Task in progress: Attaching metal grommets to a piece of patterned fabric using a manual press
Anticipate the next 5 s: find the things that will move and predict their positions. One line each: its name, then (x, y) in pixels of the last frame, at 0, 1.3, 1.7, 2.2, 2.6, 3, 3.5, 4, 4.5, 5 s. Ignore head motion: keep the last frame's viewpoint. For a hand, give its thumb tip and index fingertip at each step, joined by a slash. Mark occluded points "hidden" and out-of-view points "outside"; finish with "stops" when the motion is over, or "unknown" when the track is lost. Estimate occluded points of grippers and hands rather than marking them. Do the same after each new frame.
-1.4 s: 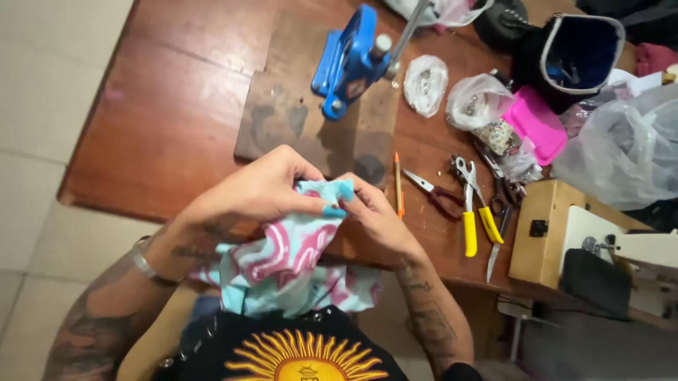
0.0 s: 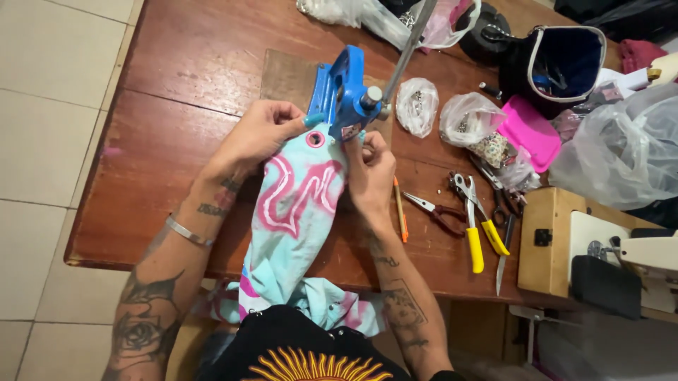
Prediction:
light blue and pink patterned fabric: (293, 222) (292, 218) (291, 218) (290, 219) (284, 219) (285, 222) (290, 236) (282, 221) (288, 218) (306, 286)
metal press lever with blue grip: (410, 48) (410, 48) (410, 48) (410, 48) (413, 31) (414, 144) (378, 205) (396, 103) (409, 32) (409, 32)
left hand: (313, 124)/(310, 126) (316, 117)/(311, 119) (315, 121)/(310, 122) (318, 124)/(315, 125) (311, 122)/(306, 127) (314, 124)/(309, 128) (313, 123)/(308, 130) (309, 114)/(305, 120) (322, 118)/(318, 120) (356, 212)/(357, 209)
right hand: (349, 134)/(350, 149) (351, 133)/(347, 146) (351, 136)/(347, 149) (400, 95)/(389, 100) outside (565, 227)/(478, 224) (390, 314)/(375, 307) unknown

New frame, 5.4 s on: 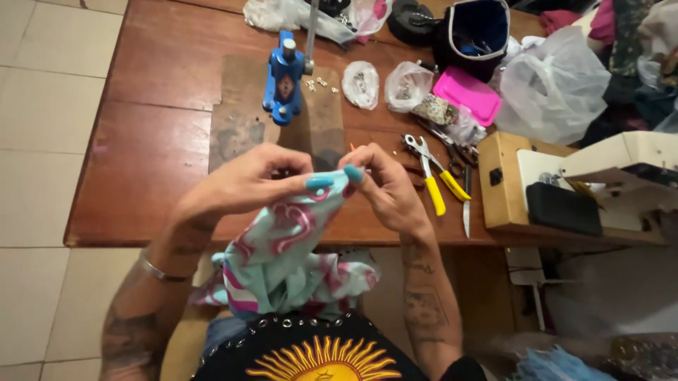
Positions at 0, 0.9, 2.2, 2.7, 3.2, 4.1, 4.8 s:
light blue and pink patterned fabric: (281, 249) (301, 221) (295, 218) (295, 222) (288, 225) (278, 221) (273, 226)
clear plastic bag of grommets: (408, 87) (406, 82) (401, 93) (395, 100) (398, 90) stops
left hand: (315, 185)/(307, 197) (305, 178)/(304, 175) (298, 179)/(299, 179) (298, 180)/(298, 181) (294, 181)/(292, 175) (279, 172)/(283, 175) (276, 174)/(280, 177)
right hand: (353, 173)/(349, 175) (417, 86)/(417, 82) (385, 95)/(395, 107) (385, 102)/(386, 111) (415, 86)/(417, 80) (338, 127)/(339, 127) (299, 139)/(298, 133)

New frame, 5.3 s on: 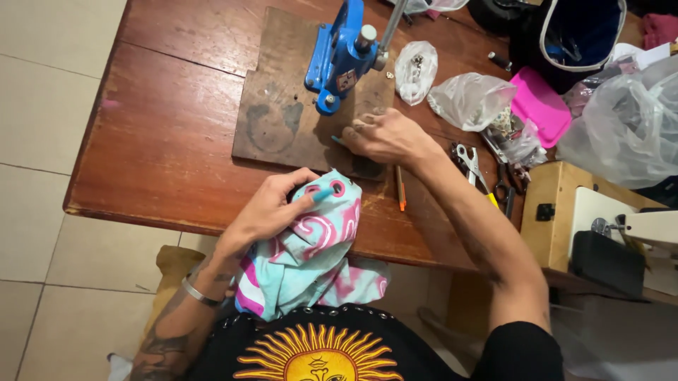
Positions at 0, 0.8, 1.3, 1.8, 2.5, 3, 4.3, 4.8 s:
light blue and pink patterned fabric: (305, 249) (316, 280) (323, 291) (318, 290) (313, 268) (312, 272) (287, 271) (297, 268)
left hand: (320, 194)/(326, 193) (354, 239)/(344, 221) (363, 254)/(348, 239) (350, 251)/(349, 224) (361, 282)/(350, 289) (344, 334)/(347, 312) (355, 285)/(347, 291) (366, 285)/(351, 286)
right hand: (348, 140)/(351, 137) (363, 219)/(364, 224) (369, 220)/(364, 231) (374, 213)/(368, 224) (370, 278)/(377, 267) (386, 292)/(385, 277) (378, 287)/(369, 281) (391, 291)/(386, 286)

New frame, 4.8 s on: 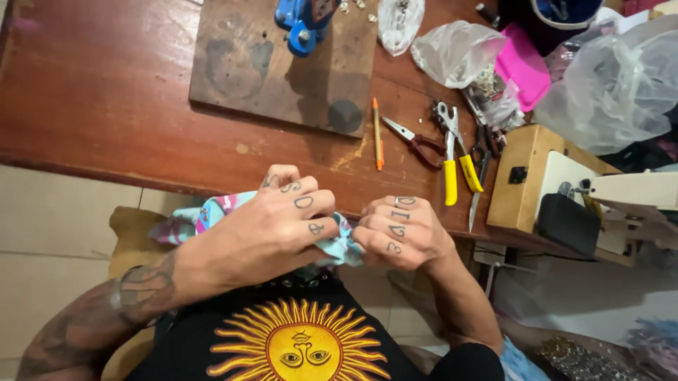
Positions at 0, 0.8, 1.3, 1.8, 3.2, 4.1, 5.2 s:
light blue and pink patterned fabric: (260, 220) (298, 236) (293, 224) (294, 219) (266, 234) (251, 231) (241, 233)
left hand: (337, 238)/(321, 239) (336, 239)/(336, 228) (334, 230)/(323, 245) (328, 255)/(325, 258) (321, 318)/(321, 308) (318, 284)/(314, 292) (329, 262)/(316, 248)
right hand: (364, 242)/(358, 239) (381, 240)/(373, 234) (373, 216)/(370, 216) (374, 269)/(361, 268) (350, 248)/(343, 253) (348, 263)/(339, 255) (342, 260)/(332, 253)

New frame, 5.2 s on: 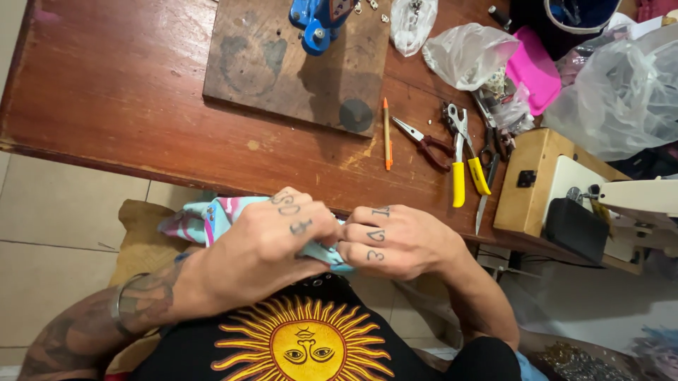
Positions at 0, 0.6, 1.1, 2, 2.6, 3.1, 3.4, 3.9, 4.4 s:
light blue and pink patterned fabric: (254, 224) (284, 244) (292, 246) (278, 231) (286, 241) (284, 232) (295, 248) (290, 250) (287, 256)
small metal grommet: hidden hidden hidden hidden hidden hidden (334, 208) (332, 216) (333, 225)
left hand: (340, 257)/(329, 242) (325, 259)/(317, 221) (326, 225)/(322, 209) (325, 188)/(321, 198) (341, 194)/(327, 212) (344, 179)/(330, 204) (339, 222)/(318, 225) (339, 240)/(332, 238) (335, 254)/(326, 252)
right hand: (352, 255)/(343, 249) (351, 247)/(342, 253) (349, 224)/(339, 232) (336, 199)/(328, 212) (344, 215)/(340, 229) (351, 207)/(341, 227) (354, 211)/(346, 232) (353, 226)/(345, 232) (349, 232)/(352, 248)

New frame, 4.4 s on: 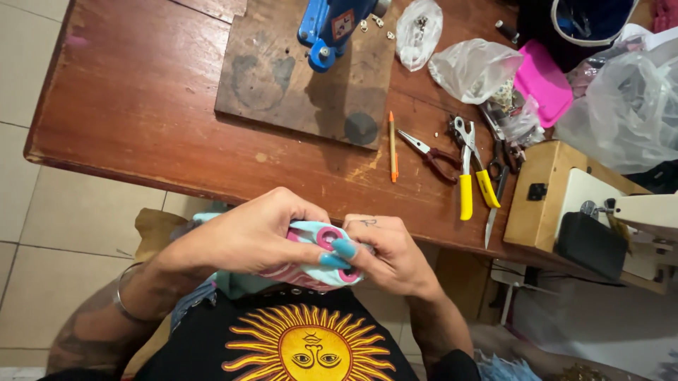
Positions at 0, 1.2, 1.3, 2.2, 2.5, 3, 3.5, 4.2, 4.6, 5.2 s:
light blue and pink patterned fabric: (284, 269) (283, 261) (281, 259) (288, 259) (290, 248) (262, 214) (255, 202) (272, 219) (264, 223) (270, 224)
small metal grommet: (329, 238) (322, 225) (321, 223) (309, 230) (305, 207) hidden hidden hidden hidden hidden
left hand: (330, 267)/(322, 265) (318, 244)/(321, 242) (318, 244)/(323, 234) (324, 255)/(321, 253) (334, 224)/(318, 228) (239, 152)/(233, 157) (243, 155)/(238, 146) (257, 181)/(244, 195) (256, 188)/(247, 200) (268, 182)/(258, 193)
right hand: (344, 245)/(349, 261) (339, 230)/(337, 251) (338, 231)/(336, 249) (327, 222)/(334, 236) (324, 196)/(325, 205) (498, 116)/(499, 114) (514, 74)/(517, 72) (413, 36)/(424, 15) (414, 27)/(419, 28) (434, 36)/(431, 37)

